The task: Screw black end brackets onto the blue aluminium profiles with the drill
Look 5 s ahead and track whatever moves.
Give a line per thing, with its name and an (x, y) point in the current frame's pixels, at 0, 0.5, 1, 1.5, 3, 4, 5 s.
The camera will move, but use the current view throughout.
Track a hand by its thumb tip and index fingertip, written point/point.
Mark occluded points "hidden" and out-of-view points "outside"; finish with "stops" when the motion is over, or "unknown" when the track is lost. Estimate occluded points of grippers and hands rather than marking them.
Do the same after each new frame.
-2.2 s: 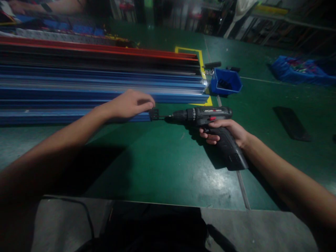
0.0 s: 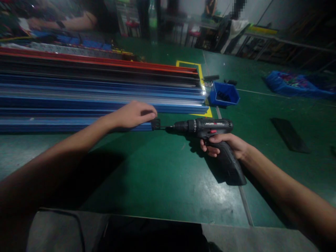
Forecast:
black cordless drill: (213, 134) (213, 134) (213, 134) (214, 134) (213, 134) (215, 134) (263, 114)
right hand: (211, 141)/(203, 144) (210, 141)/(204, 145) (210, 141)/(205, 145) (210, 141)/(206, 145) (210, 142)/(205, 145) (213, 140)/(205, 144) (260, 121)/(248, 119)

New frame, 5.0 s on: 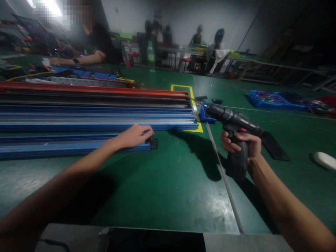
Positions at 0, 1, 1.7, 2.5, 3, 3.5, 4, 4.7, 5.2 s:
black cordless drill: (236, 132) (228, 135) (204, 143) stops
left hand: (153, 133)/(153, 137) (188, 137)/(187, 140) (156, 122)/(151, 129) (154, 122)/(154, 123) stops
right hand: (235, 137)/(227, 135) (229, 141)/(218, 136) (204, 151)/(193, 148) (202, 144)/(191, 145) stops

